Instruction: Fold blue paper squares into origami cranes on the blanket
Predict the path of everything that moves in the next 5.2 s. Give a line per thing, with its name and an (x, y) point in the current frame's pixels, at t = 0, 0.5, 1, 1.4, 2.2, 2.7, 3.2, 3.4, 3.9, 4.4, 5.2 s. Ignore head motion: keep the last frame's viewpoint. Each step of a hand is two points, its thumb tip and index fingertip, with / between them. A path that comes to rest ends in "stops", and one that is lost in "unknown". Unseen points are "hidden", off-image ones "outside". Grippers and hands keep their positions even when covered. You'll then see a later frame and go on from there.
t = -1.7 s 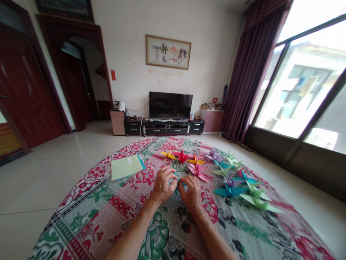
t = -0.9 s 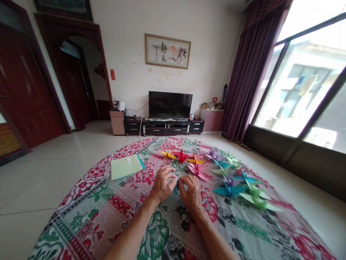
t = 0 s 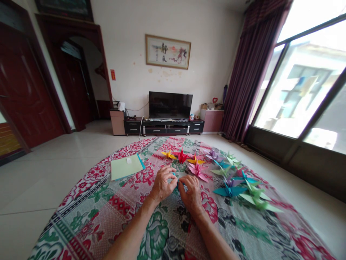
blue origami crane: (177, 181) (177, 182) (178, 183) (178, 181) (175, 173) (176, 168) (178, 170) (180, 168) (180, 166) stops
left hand: (175, 179)/(177, 181) (174, 178)/(177, 182) (174, 177)/(176, 180) (174, 179)/(177, 179) (159, 171)/(162, 171) (169, 172)/(171, 167) (171, 170)/(174, 168) (172, 167)/(174, 164) (172, 165)/(174, 163) stops
right hand: (180, 182)/(178, 183) (180, 182)/(178, 183) (180, 181)/(178, 182) (181, 181)/(179, 181) (180, 172)/(179, 172) (182, 168)/(181, 165) (183, 177)/(180, 174) (185, 177)/(181, 176) stops

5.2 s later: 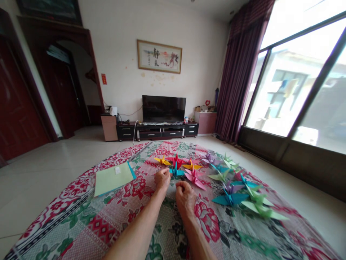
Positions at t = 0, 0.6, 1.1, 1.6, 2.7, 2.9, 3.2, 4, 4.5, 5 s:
pack of origami paper with green top sheet: (114, 178) (114, 178) (114, 178) (114, 178) (117, 183) (120, 189) (123, 192) (126, 191) (125, 194) (126, 194)
left hand: (168, 171)/(169, 168) (163, 177)/(165, 174) (155, 203)/(161, 198) (134, 196)/(137, 187) (130, 185)/(131, 187) (134, 191)/(135, 193) (139, 195)/(142, 194) (138, 201)/(137, 205) (138, 207)/(136, 208) (137, 204)/(132, 209)
right hand: (181, 186)/(176, 185) (181, 187)/(176, 185) (168, 204)/(162, 202) (160, 208)/(156, 206) (158, 204)/(153, 199) (153, 203)/(149, 190) (149, 209)/(144, 194) (146, 202)/(143, 199) (145, 205)/(142, 204) (144, 207)/(141, 205)

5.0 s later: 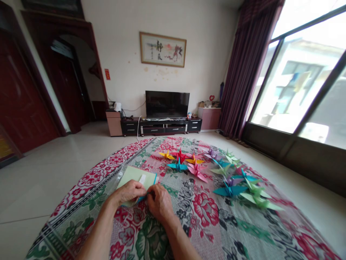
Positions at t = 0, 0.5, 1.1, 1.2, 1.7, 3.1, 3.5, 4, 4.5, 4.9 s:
pack of origami paper with green top sheet: (135, 184) (137, 185) (136, 186) (135, 185) (136, 183) (124, 180) (119, 178) stops
blue paper square: hidden hidden (142, 198) (146, 192) (147, 187) (150, 182) (159, 187) (164, 192) stops
left hand: (145, 193)/(141, 197) (146, 190)/(139, 194) (144, 195)/(145, 196) (143, 193)/(144, 195) (144, 187)/(142, 189) (133, 188)/(139, 185) (128, 185)/(132, 181) (152, 184)/(152, 184) (154, 175)/(155, 176) (166, 162)/(168, 156)
right hand: (152, 196)/(149, 193) (146, 196)/(147, 195) (151, 193)/(149, 194) (154, 192)/(150, 190) (154, 187)/(153, 186) (159, 193)/(154, 191) (174, 198)/(169, 195) (183, 205)/(178, 201) (184, 205)/(177, 197) (189, 203)/(178, 196)

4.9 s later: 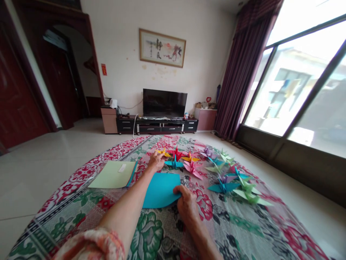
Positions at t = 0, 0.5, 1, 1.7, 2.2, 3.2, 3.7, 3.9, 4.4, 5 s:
blue paper square: (161, 190) (160, 190) (163, 196) (169, 195) stops
yellow origami crane: (164, 153) (163, 153) (161, 163) (161, 163) (158, 161) stops
left hand: (162, 159)/(164, 154) (165, 156)/(163, 152) (157, 162)/(160, 165) (157, 163)/(160, 166) (154, 162)/(156, 160) stops
right hand: (184, 199)/(174, 192) (183, 199)/(173, 193) (186, 197)/(177, 194) (194, 187)/(186, 182) (176, 175)/(172, 167) (175, 172)/(173, 168) (175, 171)/(173, 167) (174, 171)/(173, 167) stops

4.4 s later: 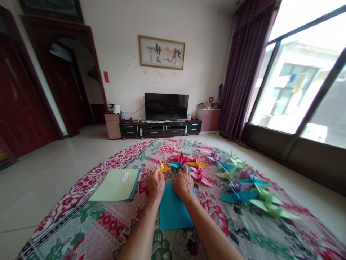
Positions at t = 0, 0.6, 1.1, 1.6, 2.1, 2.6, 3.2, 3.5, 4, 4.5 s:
yellow origami crane: (163, 168) (163, 169) (164, 168) (163, 169) (164, 168) (178, 178) (180, 176) (181, 176) stops
left hand: (159, 172)/(161, 167) (159, 172)/(161, 167) (159, 172)/(161, 167) (159, 172)/(161, 167) (159, 171)/(162, 167) (171, 174)/(176, 174) (175, 173)/(179, 172) (176, 176)/(181, 172) (172, 179)/(179, 181) (175, 181)/(182, 184)
right hand: (179, 177)/(179, 172) (178, 177)/(179, 172) (178, 176)/(179, 171) (178, 176)/(178, 172) (180, 178)/(178, 172) (188, 187)/(183, 186) (189, 192)/(184, 188) (189, 192)/(184, 187) (192, 190)/(186, 189) (193, 189)/(187, 180)

